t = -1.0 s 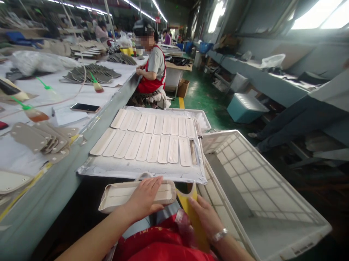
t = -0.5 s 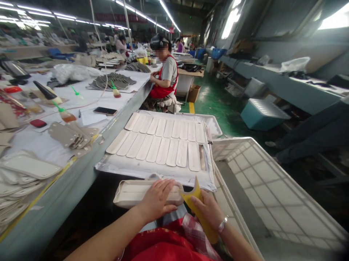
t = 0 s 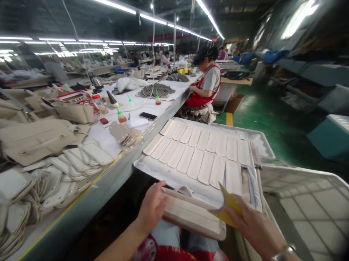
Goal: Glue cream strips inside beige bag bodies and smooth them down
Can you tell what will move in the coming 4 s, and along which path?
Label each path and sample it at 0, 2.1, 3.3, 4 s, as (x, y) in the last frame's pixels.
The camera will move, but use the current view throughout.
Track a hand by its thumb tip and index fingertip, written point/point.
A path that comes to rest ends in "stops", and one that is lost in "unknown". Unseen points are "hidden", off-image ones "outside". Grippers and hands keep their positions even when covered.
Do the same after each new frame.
beige bag body with handle: (191, 216) hidden (179, 212) (185, 217)
yellow plastic scraper: (230, 210) (169, 183) (190, 235) (155, 239)
right hand: (227, 205)/(226, 197) (151, 182)/(158, 186) (184, 224)/(184, 225) (155, 234)/(158, 226)

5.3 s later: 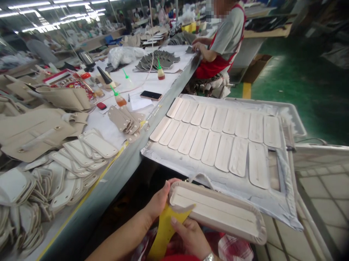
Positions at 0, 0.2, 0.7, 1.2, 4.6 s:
beige bag body with handle: (217, 212) (219, 211) (215, 212) (223, 224) (217, 242)
yellow plastic scraper: (167, 226) (171, 224) (169, 224) (176, 245) outside
left hand: (168, 180)/(181, 180) (172, 181)/(181, 180) (182, 187)/(180, 179) (185, 190)/(183, 190) (127, 205)/(127, 193)
right hand: (171, 217)/(166, 224) (174, 217)/(168, 224) (171, 216)/(167, 222) (178, 229)/(175, 229) outside/(261, 230)

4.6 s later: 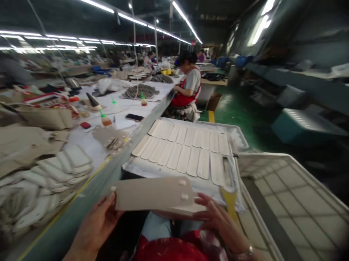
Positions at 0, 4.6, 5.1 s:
beige bag body with handle: (177, 210) (175, 203) (175, 202)
beige studded base panel: (154, 194) (178, 195) (176, 197)
left hand: (115, 194)/(114, 187) (149, 189)/(145, 196) (148, 191)/(143, 196)

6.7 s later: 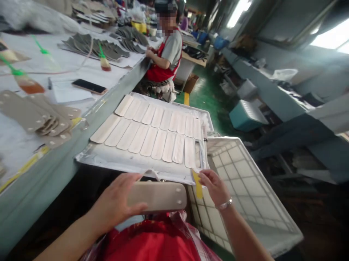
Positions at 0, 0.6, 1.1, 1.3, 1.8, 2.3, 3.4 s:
left hand: (144, 203)/(142, 178) (181, 210)/(182, 186) (184, 207)/(184, 186) (182, 214)/(180, 181) (130, 216)/(132, 180) (125, 196)/(130, 183) (133, 231)/(136, 201)
right hand: (198, 176)/(197, 176) (189, 196)/(190, 200) (187, 194)/(190, 198) (189, 193)/(190, 182) (143, 213)/(144, 181) (143, 203)/(142, 181) (178, 226)/(171, 202)

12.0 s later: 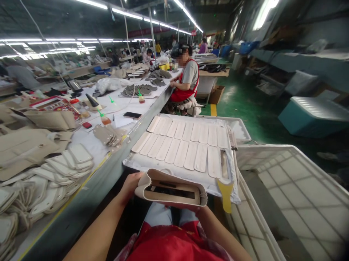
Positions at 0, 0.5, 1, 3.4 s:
beige bag body with handle: (171, 191) (170, 192) (169, 194) (177, 179)

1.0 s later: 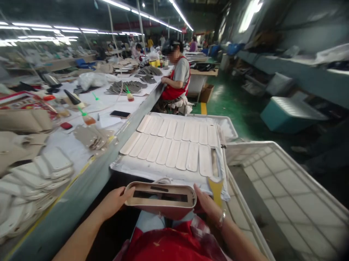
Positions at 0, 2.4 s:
beige bag body with handle: (161, 198) (170, 182)
left hand: (135, 187)/(134, 195) (161, 157)/(158, 149)

